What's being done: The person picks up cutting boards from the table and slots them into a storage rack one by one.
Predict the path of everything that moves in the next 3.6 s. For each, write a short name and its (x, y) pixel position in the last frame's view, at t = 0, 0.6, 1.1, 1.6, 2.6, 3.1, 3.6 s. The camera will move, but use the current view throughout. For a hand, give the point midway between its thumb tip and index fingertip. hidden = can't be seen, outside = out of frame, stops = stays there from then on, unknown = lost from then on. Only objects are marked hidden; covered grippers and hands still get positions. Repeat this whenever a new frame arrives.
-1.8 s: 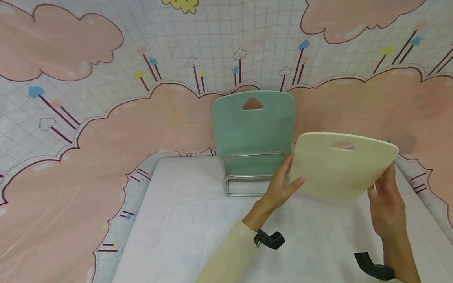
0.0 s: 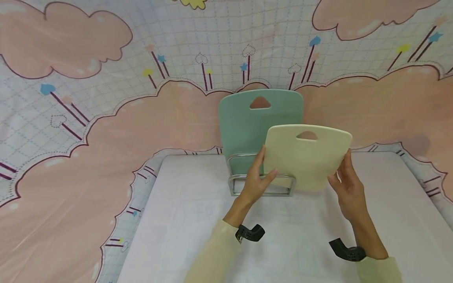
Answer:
cream cutting board: (305, 158) (290, 157) (279, 158) (273, 158) (262, 164) (262, 164) hidden
left hand: (266, 157) (252, 158) (243, 159) (238, 160) (231, 164) (231, 166) unknown
right hand: (331, 163) (315, 160) (306, 159) (300, 158) (288, 163) (288, 164) unknown

